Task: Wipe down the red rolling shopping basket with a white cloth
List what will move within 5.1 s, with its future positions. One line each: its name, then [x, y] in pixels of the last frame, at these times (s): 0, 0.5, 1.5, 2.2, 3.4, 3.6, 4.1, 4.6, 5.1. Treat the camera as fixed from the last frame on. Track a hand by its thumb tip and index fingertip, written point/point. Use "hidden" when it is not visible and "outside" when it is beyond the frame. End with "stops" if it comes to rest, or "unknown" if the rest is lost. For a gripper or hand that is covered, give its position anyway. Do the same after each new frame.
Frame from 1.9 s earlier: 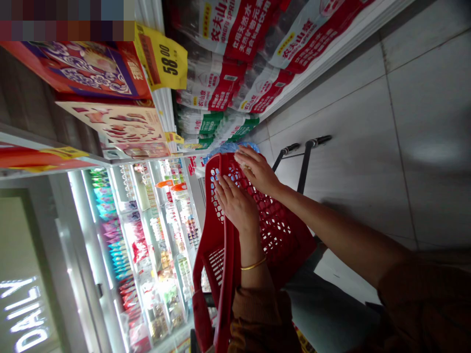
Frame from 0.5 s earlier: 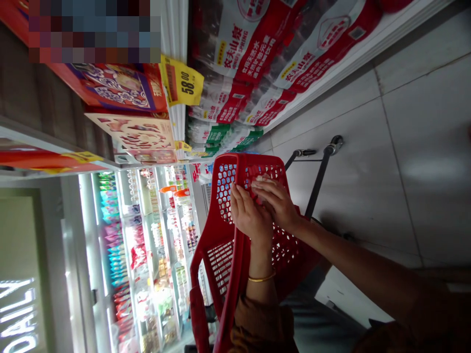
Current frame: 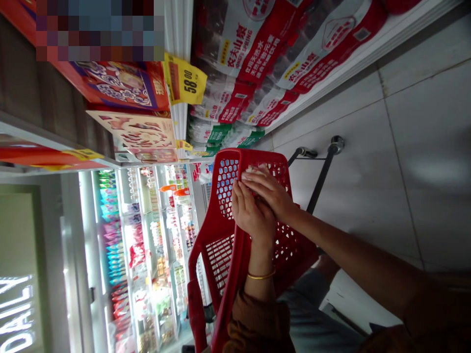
red rolling shopping basket: [241, 237] [236, 234] [223, 240] [222, 256] [229, 254] [229, 255] [236, 247] stops
white cloth: [254, 173] [254, 170] [262, 167] [270, 202] [273, 204] [279, 202] [298, 197] [285, 199] [298, 195]
left hand: [252, 199]/[242, 179] [253, 199]/[244, 179] [270, 211]/[261, 187] [271, 230]/[264, 210] [277, 226]/[267, 203] [277, 226]/[265, 203] [280, 211]/[266, 197] [279, 212]/[260, 201] [279, 211]/[259, 200]
right hand: [253, 191]/[239, 180] [255, 194]/[239, 184] [263, 181]/[246, 174] [270, 204]/[258, 183] [275, 220]/[262, 198] [280, 216]/[269, 196] [298, 209]/[289, 194] [285, 214]/[274, 198] [300, 207]/[286, 200]

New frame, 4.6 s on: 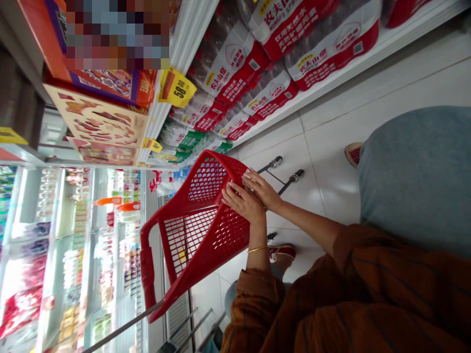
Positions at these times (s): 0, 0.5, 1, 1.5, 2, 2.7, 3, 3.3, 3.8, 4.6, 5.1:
red rolling shopping basket: [208, 218] [209, 217] [207, 218] [206, 218] [204, 221] [199, 227] [196, 231] [194, 237] [192, 237] stops
white cloth: [248, 178] [256, 181] [253, 179] [249, 181] [245, 180] [233, 185] [235, 191] [234, 195] [236, 202] [233, 216] [235, 211]
left hand: [244, 188]/[230, 181] [244, 188]/[230, 182] [243, 189]/[231, 182] [239, 189]/[231, 184] [237, 190]/[230, 184] [238, 198]/[236, 191] [237, 204]/[236, 196] [237, 210]/[238, 201] [234, 218]/[237, 210] [231, 226]/[236, 219] [233, 229]/[234, 222]
right hand: [248, 189]/[241, 180] [258, 189]/[249, 185] [256, 182]/[246, 173] [248, 184]/[242, 182] [248, 179]/[238, 171] [235, 185]/[225, 183] [236, 189]/[225, 186] [238, 194]/[226, 191] [237, 203]/[226, 200] [234, 221]/[222, 211] [244, 214]/[227, 211]

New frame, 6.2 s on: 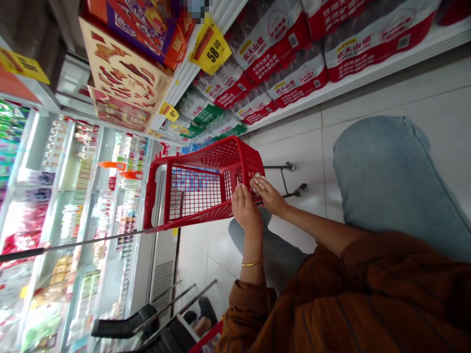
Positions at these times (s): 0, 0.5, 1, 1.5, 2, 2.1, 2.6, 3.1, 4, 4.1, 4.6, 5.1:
red rolling shopping basket: [215, 183] [217, 181] [219, 180] [222, 178] [221, 177] [221, 177] [220, 177] [220, 178] [214, 179] [212, 180] [204, 180] [212, 170]
white cloth: [256, 182] [259, 183] [260, 180] [254, 179] [257, 186] [259, 186] [258, 184] [253, 181] [261, 183] [257, 180] [261, 173] [282, 159]
left hand: [248, 196]/[244, 183] [248, 194]/[246, 182] [249, 196]/[246, 182] [251, 195]/[245, 183] [250, 196]/[244, 184] [249, 196]/[243, 185] [248, 196]/[241, 185] [249, 195]/[241, 186] [252, 189]/[245, 181] [253, 189]/[247, 180] [258, 184]/[254, 173] [277, 165]/[271, 154]
right hand: [258, 192]/[249, 182] [264, 189]/[255, 180] [258, 191]/[254, 175] [253, 191]/[245, 178] [257, 196]/[250, 186] [258, 196]/[251, 187] [259, 191]/[253, 180] [253, 192]/[245, 182] [263, 193]/[258, 180] [261, 190]/[257, 176] [263, 187]/[255, 175] [275, 178]/[269, 164]

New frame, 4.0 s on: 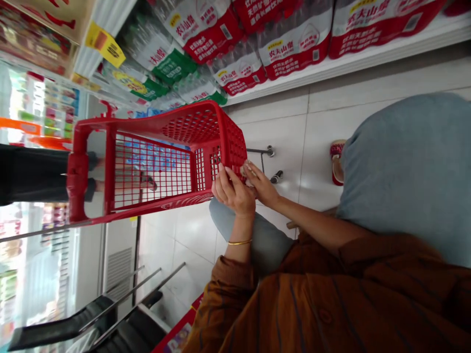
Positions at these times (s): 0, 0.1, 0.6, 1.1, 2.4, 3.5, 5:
red rolling shopping basket: [183, 162] [179, 162] [166, 161] [179, 147] [202, 135] [201, 142] [216, 131]
white cloth: [246, 171] [243, 167] [247, 158] [275, 142] [289, 154] [288, 157] [289, 127]
left hand: [236, 178]/[227, 166] [237, 178]/[229, 165] [245, 172]/[240, 157] [274, 150]/[267, 133] [289, 159]/[286, 140] [287, 164]/[287, 143] [286, 143]/[282, 122]
right hand: [246, 182]/[243, 166] [245, 179]/[243, 162] [247, 175]/[240, 160] [262, 165]/[257, 146] [286, 165]/[286, 143] [285, 169]/[283, 150] [285, 141]/[280, 119]

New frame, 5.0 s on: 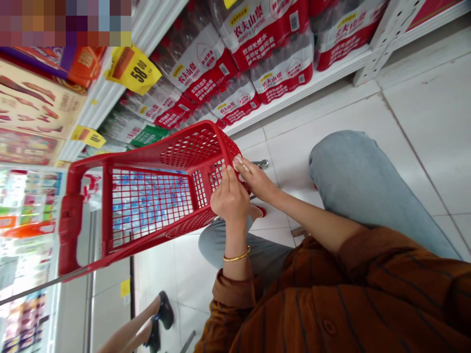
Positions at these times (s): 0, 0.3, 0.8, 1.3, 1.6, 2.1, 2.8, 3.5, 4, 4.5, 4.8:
red rolling shopping basket: [180, 186] [182, 186] [182, 188] [184, 181] [186, 173] [196, 160] [195, 149] [202, 151] [208, 148] stops
white cloth: [239, 165] [244, 170] [241, 166] [244, 173] [253, 171] [255, 170] [255, 159] [261, 166] [258, 158] [260, 166] [263, 168]
left hand: [236, 179]/[230, 165] [234, 178]/[229, 166] [233, 180]/[231, 168] [235, 189]/[235, 176] [244, 188]/[245, 175] [245, 184]/[244, 172] [246, 179]/[247, 159] [249, 183]/[256, 165] [248, 181]/[261, 163] [250, 182]/[258, 167] [251, 182]/[260, 167]
right hand: [240, 175]/[230, 161] [244, 176]/[235, 165] [245, 176]/[234, 159] [245, 184]/[236, 166] [254, 181]/[246, 162] [259, 181]/[249, 162] [252, 177]/[247, 160] [262, 176]/[259, 158] [254, 172]/[248, 155] [259, 175]/[256, 160] [261, 177]/[261, 157]

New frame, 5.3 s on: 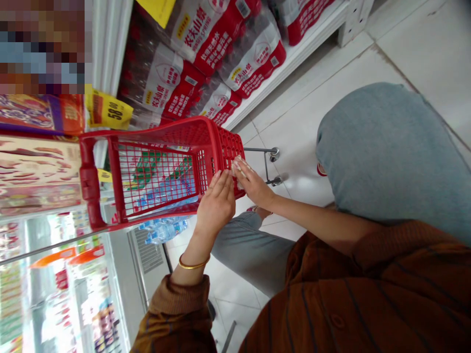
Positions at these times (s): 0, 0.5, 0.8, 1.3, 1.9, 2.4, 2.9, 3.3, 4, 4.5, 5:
red rolling shopping basket: [184, 169] [185, 170] [186, 174] [185, 169] [185, 169] [186, 170] [187, 172] [186, 172] [186, 174] [186, 176] [188, 179]
white cloth: [238, 167] [247, 173] [246, 173] [233, 166] [230, 158] [238, 164] [241, 165] [234, 159] [245, 167] [241, 162] [230, 161]
left hand: [232, 193]/[238, 176] [231, 195]/[239, 180] [232, 200]/[238, 186] [223, 183]/[228, 160] [224, 186]/[232, 164] [226, 188]/[233, 167] [231, 188]/[235, 169] [231, 189]/[236, 172] [232, 192]/[238, 175] [235, 196]/[241, 179] [238, 203]/[244, 189]
right hand: [240, 179]/[229, 164] [251, 180]/[241, 165] [250, 180]/[242, 161] [235, 177]/[227, 155] [230, 175]/[220, 156] [242, 175]/[232, 159] [243, 174]/[237, 153] [234, 174]/[222, 159] [249, 177]/[239, 163] [246, 172]/[237, 150] [232, 177]/[221, 161]

